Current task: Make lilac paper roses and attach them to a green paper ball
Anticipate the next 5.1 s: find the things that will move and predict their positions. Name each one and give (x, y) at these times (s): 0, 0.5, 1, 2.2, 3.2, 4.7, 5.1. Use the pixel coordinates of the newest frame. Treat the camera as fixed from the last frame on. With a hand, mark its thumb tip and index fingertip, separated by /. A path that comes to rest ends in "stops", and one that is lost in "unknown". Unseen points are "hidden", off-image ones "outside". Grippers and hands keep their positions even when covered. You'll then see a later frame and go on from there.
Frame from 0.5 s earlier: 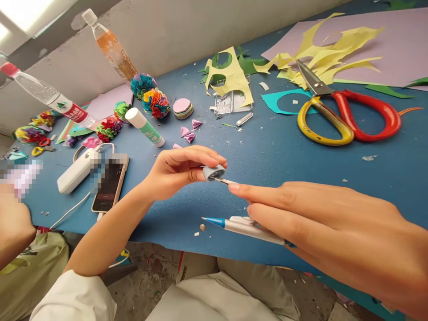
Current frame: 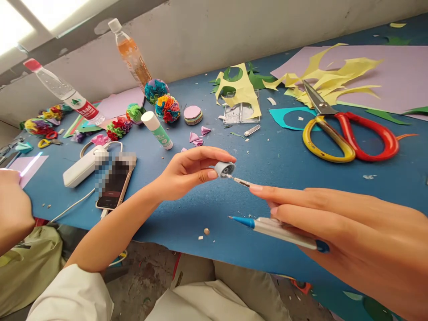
small grey-blue plastic cap: (225, 169) (226, 168) (179, 200) stops
blue and silver drawing compass: (281, 223) (305, 213) (295, 179) (283, 181) (282, 172) (275, 173) (276, 173)
left hand: (218, 175)/(227, 159) (218, 170)/(231, 158) (228, 186)/(231, 162) (223, 176)/(229, 168) (185, 134)/(188, 135) (154, 154)/(160, 155) (157, 157)/(162, 156)

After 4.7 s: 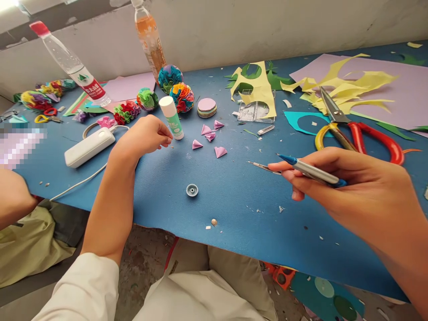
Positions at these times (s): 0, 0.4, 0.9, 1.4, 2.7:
left hand: (168, 142)/(173, 144) (170, 146)/(174, 145) (160, 145)/(170, 140) (161, 144)/(165, 142) (200, 168)/(192, 177)

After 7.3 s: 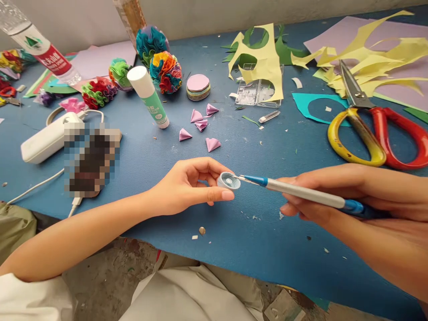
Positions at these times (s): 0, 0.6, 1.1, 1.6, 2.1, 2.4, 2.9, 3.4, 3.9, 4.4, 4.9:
small grey-blue plastic cap: (229, 182) (231, 186) (235, 202) (234, 212) (231, 214) (235, 212) (238, 213) (235, 218) (239, 223) (238, 220) (235, 198)
blue and silver drawing compass: (304, 193) (272, 172) (252, 165) (252, 165) (252, 165) (252, 165) (252, 165) (252, 165) (252, 165) (252, 165) (256, 169)
left hand: (238, 198)/(233, 181) (234, 204)/(234, 179) (243, 220)/(236, 201) (241, 225)/(232, 211) (236, 224)/(229, 208) (240, 225)/(236, 209) (246, 228)/(247, 213) (241, 233)/(240, 218) (244, 243)/(254, 226) (244, 241)/(255, 221) (237, 211)/(243, 191)
right hand: (289, 187)/(278, 183) (274, 175)/(262, 158) (255, 190)/(242, 196) (246, 201)/(235, 207) (238, 201)/(239, 212) (245, 200)/(245, 212) (253, 200)/(248, 210) (244, 205)/(246, 217) (250, 207)/(249, 219) (256, 203)/(246, 214) (263, 178)/(257, 154)

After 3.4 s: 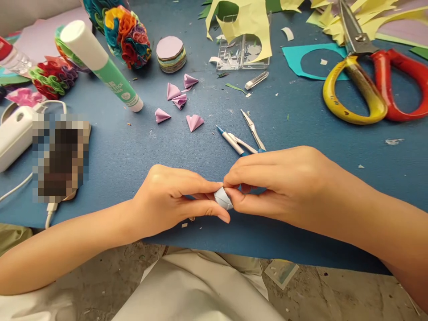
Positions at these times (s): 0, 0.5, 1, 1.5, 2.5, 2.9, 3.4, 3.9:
small grey-blue plastic cap: (223, 199) (226, 204) (225, 201) (219, 177) (204, 155) (210, 164) (204, 157) (198, 151)
blue and silver drawing compass: (243, 141) (243, 141) (243, 141) (244, 143) (274, 154) (263, 165) (267, 154) (276, 132)
left hand: (230, 214)/(229, 198) (232, 225)/(242, 205) (232, 223)/(242, 199) (221, 191)/(229, 167) (207, 154)/(210, 160) (211, 164)/(214, 167) (205, 154)/(208, 165) (197, 143)/(207, 158)
right hand: (232, 183)/(236, 196) (237, 184)/(238, 198) (243, 179)/(234, 193) (253, 151)/(245, 125) (267, 157)/(254, 167) (262, 168)/(252, 176) (256, 166)/(244, 165) (253, 150)/(248, 154)

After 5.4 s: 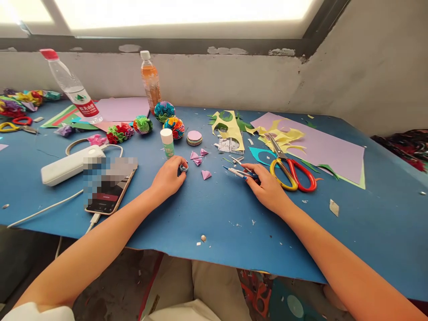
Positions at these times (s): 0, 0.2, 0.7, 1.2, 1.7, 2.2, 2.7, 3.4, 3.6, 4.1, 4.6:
blue and silver drawing compass: (242, 172) (240, 173) (230, 172) (228, 165) stops
folded lilac paper cone: (206, 175) (206, 175) (209, 175) (215, 173) (218, 177) (220, 179) (221, 177) (221, 177) (221, 176) (220, 181) (219, 184)
folded lilac paper cone: (198, 161) (198, 161) (198, 161) (198, 161) (198, 161) (198, 161) (198, 161) (201, 164) (212, 174) (217, 180) (218, 183)
left hand: (182, 171)/(186, 169) (183, 171)/(190, 164) (209, 175)/(209, 174) (215, 177)/(213, 170) (215, 178)/(214, 176) (215, 183)/(216, 172) (197, 157)/(196, 156) (205, 163)/(201, 164) (216, 170)/(213, 174) (223, 177)/(216, 175) (221, 181)/(218, 185)
right hand: (246, 176)/(239, 166) (245, 175)/(237, 166) (238, 174)/(231, 169) (215, 182)/(216, 168) (218, 182)/(218, 172) (218, 182)/(215, 176) (221, 174)/(219, 175) (219, 173)/(216, 170) (219, 172)/(218, 170) (221, 172)/(218, 174) (220, 177)/(219, 179)

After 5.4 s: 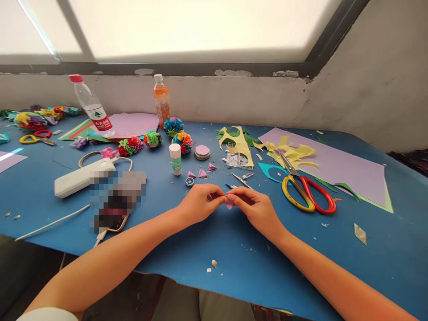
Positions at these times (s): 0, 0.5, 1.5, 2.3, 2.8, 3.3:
small grey-blue plastic cap: (189, 182) (189, 182) (189, 182) (189, 182) (199, 183) (217, 189)
blue and silver drawing compass: (239, 184) (239, 184) (239, 184) (239, 184) (245, 190) (244, 193)
folded lilac paper cone: (229, 203) (230, 202) (234, 212) (222, 212) stops
folded lilac paper cone: (228, 202) (228, 201) (232, 211) (221, 211) stops
left hand: (228, 197)/(227, 203) (227, 196)/(230, 198) (235, 210)/(232, 207) (223, 198)/(218, 189) (201, 188)/(202, 178) (216, 198)/(221, 187)
right hand: (228, 195)/(226, 197) (231, 197)/(230, 200) (232, 202)/(233, 213) (235, 193)/(237, 187) (250, 182)/(244, 184) (248, 188)/(245, 190)

